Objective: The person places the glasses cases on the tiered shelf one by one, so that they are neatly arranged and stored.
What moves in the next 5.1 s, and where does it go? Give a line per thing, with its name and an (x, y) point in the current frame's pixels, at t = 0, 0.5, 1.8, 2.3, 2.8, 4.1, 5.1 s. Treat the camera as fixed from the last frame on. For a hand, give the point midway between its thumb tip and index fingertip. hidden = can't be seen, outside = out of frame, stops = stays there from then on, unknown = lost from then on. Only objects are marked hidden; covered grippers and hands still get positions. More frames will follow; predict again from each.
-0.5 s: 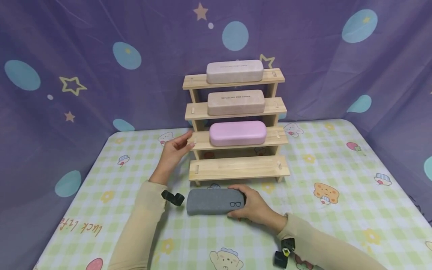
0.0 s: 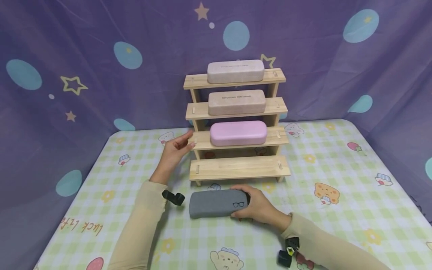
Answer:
gray glasses case: (218, 203) (224, 203) (234, 186) (239, 176) (241, 168) (241, 165) (241, 164)
right hand: (226, 202) (230, 201) (243, 184) (247, 174) (249, 168) (247, 163) (250, 162)

